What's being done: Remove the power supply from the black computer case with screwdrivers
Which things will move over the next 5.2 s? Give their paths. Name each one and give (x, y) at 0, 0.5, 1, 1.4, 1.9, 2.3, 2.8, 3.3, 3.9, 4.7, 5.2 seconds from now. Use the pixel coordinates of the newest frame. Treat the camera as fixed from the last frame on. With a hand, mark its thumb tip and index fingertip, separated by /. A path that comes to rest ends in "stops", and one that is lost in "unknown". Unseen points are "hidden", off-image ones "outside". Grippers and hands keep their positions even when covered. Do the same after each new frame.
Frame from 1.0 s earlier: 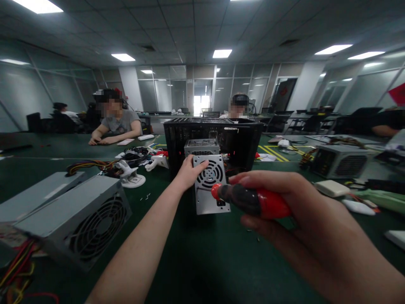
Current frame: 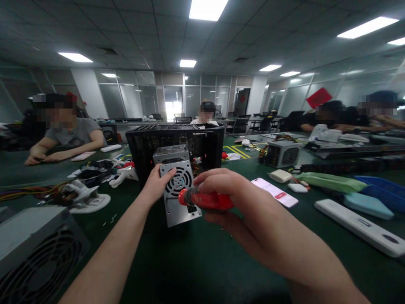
red and black screwdriver: (201, 199) (214, 186) (206, 205) (207, 197) (208, 205) (206, 211) (206, 205) (203, 210) (200, 216) (204, 205) (213, 210)
right hand: (210, 210)/(196, 196) (204, 184)/(211, 177) (206, 216)/(197, 199) (196, 195)/(207, 189) (216, 221)/(200, 201) (194, 226)/(212, 211) (194, 225)/(204, 212) unknown

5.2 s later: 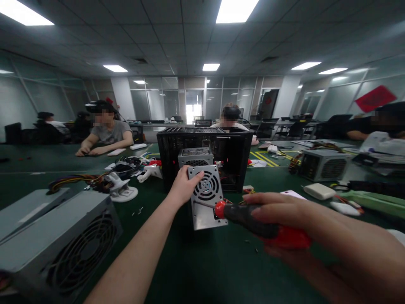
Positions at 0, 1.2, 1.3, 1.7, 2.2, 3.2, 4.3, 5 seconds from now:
red and black screwdriver: (254, 220) (264, 197) (259, 199) (253, 201) (253, 200) (253, 200) (293, 231) (259, 202)
right hand: (265, 241)/(252, 220) (296, 211)/(269, 206) (283, 212)/(260, 206) (270, 210)/(247, 203) (255, 204)/(240, 186) (269, 210)/(249, 202) (287, 241)/(279, 226) (249, 201)/(241, 177)

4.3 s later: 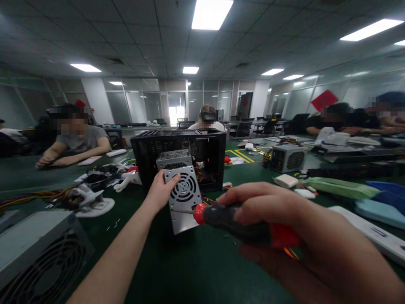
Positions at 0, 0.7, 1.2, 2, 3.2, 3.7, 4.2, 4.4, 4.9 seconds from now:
red and black screwdriver: (237, 223) (218, 199) (217, 198) (222, 223) (199, 216) (223, 214) (207, 213) (210, 214) (218, 201)
right hand: (234, 233)/(225, 220) (209, 199)/(203, 177) (218, 204)/(213, 189) (208, 240)/(215, 213) (169, 250)/(173, 201) (204, 224)/(227, 214) (232, 250)/(214, 247) (233, 238)/(218, 246) (213, 194)/(215, 197)

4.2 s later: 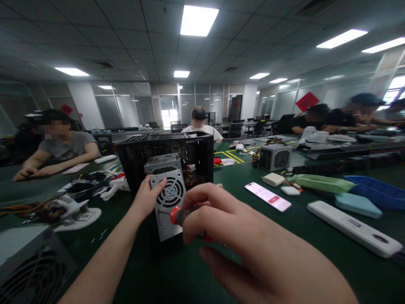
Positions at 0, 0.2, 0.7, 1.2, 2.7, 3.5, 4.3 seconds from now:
red and black screwdriver: (182, 218) (185, 219) (191, 206) (199, 205) (192, 201) (200, 186) (203, 200)
right hand: (206, 254)/(185, 253) (207, 242)/(190, 251) (186, 198)/(188, 202) (202, 217)/(194, 204) (190, 190)/(192, 193) (197, 175)/(202, 172) (186, 209)/(201, 196)

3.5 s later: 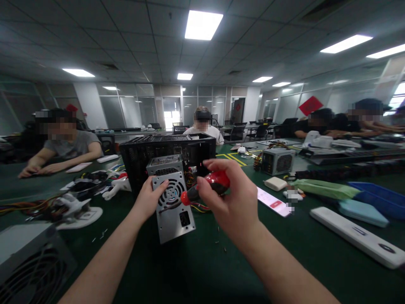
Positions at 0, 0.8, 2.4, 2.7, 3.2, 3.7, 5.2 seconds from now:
red and black screwdriver: (202, 189) (206, 203) (203, 211) (207, 190) (202, 208) (202, 211) (199, 212)
right hand: (200, 178)/(205, 175) (189, 211)/(204, 199) (204, 228)/(193, 213) (200, 180)/(209, 177) (201, 229)/(191, 205) (188, 205)/(198, 201) (192, 237)/(186, 206)

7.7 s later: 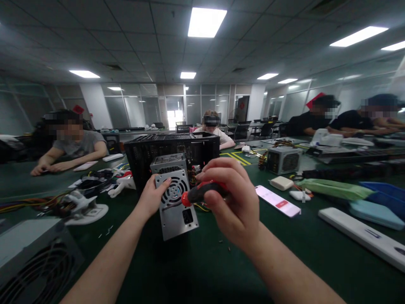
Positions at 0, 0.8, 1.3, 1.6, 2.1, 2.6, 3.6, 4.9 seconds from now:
red and black screwdriver: (202, 193) (209, 189) (209, 196) (211, 184) (209, 192) (208, 187) (210, 184) (205, 199)
right hand: (202, 189)/(199, 181) (215, 167)/(205, 170) (213, 203)/(206, 195) (216, 161)/(214, 169) (216, 203)/(197, 183) (205, 172)/(208, 168) (201, 175)/(208, 163) (198, 187)/(198, 184)

